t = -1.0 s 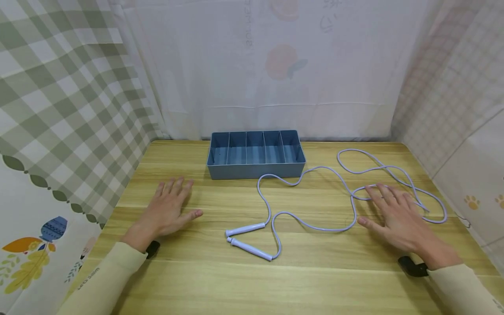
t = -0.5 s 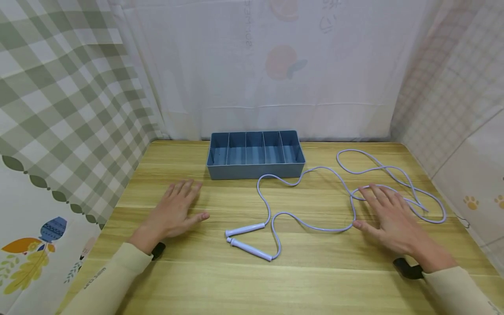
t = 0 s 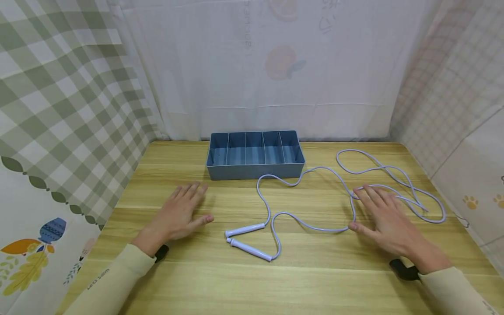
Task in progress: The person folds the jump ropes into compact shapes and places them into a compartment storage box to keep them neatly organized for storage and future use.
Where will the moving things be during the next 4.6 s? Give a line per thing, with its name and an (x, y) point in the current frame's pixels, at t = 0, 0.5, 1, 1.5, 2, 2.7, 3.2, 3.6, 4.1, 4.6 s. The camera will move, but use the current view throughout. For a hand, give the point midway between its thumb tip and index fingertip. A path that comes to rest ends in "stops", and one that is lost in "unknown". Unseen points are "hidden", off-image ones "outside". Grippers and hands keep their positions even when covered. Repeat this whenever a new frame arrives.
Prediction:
left hand: (213, 202) (219, 204) (224, 205) (232, 209) (240, 213) (248, 221) (251, 228) (250, 233) (249, 234) (250, 227)
right hand: (358, 208) (353, 211) (347, 214) (340, 216) (334, 218) (329, 221) (325, 223) (317, 226) (308, 229) (299, 231)

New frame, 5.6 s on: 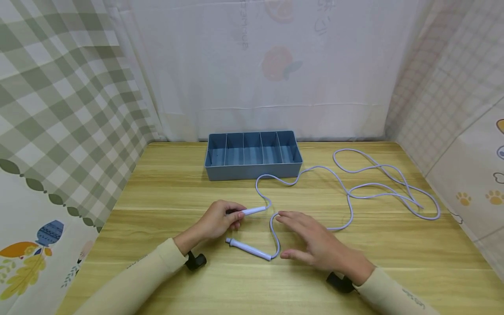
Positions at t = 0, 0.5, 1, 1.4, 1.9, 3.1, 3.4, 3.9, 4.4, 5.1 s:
left hand: (250, 216) (251, 214) (250, 214) (250, 214) (251, 213) (253, 220) (255, 224) (257, 230) (257, 232) (254, 236)
right hand: (284, 238) (274, 244) (264, 249) (259, 252) (258, 262) (264, 244) (265, 235) (266, 233) (266, 233) (266, 228)

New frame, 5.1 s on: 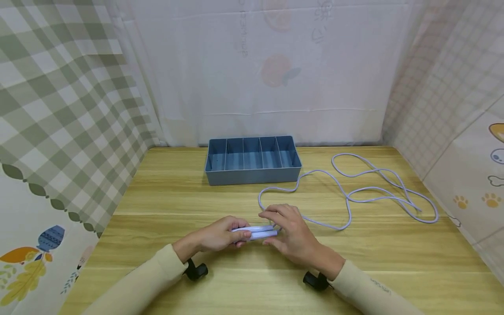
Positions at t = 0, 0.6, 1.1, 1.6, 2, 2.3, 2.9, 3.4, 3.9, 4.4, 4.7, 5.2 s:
lavender jump rope: (347, 197) (350, 197) (352, 199) (348, 200) (343, 208) (341, 211) (337, 221) (338, 221) (279, 232) (278, 227) (275, 212) (264, 193)
left hand: (255, 240) (244, 232) (240, 223) (239, 204) (246, 198) (252, 210) (262, 219) (267, 228) (271, 237) (267, 231) (267, 220) (260, 201)
right hand: (266, 231) (292, 224) (296, 211) (299, 215) (285, 229) (282, 239) (270, 247) (273, 223) (275, 221) (278, 214) (282, 212) (285, 223)

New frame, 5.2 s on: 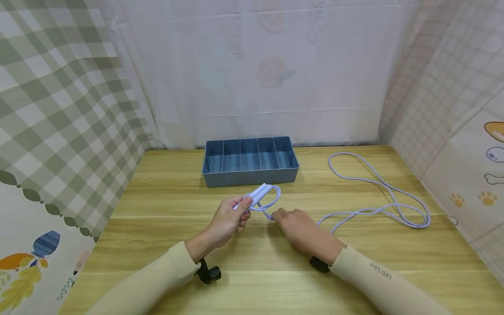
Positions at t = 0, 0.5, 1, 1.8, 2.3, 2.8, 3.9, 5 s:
lavender jump rope: (261, 194) (260, 198) (264, 217) (273, 228) (267, 205) (263, 206) (272, 235) (261, 204)
left hand: (257, 202) (258, 204) (263, 221) (273, 236) (267, 214) (262, 212) (269, 242) (260, 210)
right hand: (283, 224) (276, 239) (280, 220) (276, 213) (273, 223) (276, 234) (277, 225) (282, 233)

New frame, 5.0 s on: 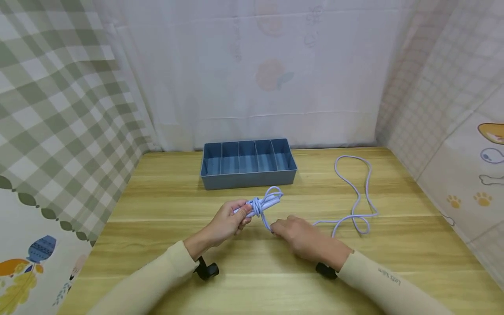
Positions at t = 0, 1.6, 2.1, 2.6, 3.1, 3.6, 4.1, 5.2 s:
lavender jump rope: (259, 206) (276, 240) (263, 203) (250, 202) (265, 227) (271, 237) (257, 196) (241, 185)
left hand: (258, 211) (271, 248) (262, 214) (250, 209) (260, 233) (265, 241) (257, 203) (239, 194)
right hand: (280, 235) (279, 221) (278, 228) (280, 244) (286, 215) (278, 212) (275, 220) (280, 222)

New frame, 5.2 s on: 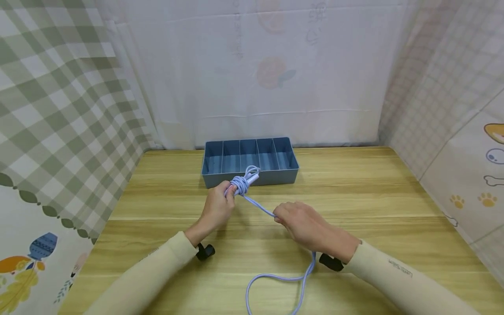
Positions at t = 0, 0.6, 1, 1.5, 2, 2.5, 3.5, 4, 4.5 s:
lavender jump rope: (242, 185) (268, 224) (274, 231) (255, 190) (238, 186) (262, 219) (259, 190) (254, 196) (263, 218)
left hand: (240, 194) (262, 228) (267, 235) (252, 196) (239, 195) (257, 223) (258, 200) (250, 202) (260, 221)
right hand: (281, 221) (287, 198) (282, 201) (276, 219) (273, 229) (286, 194) (282, 214) (276, 225) (282, 221)

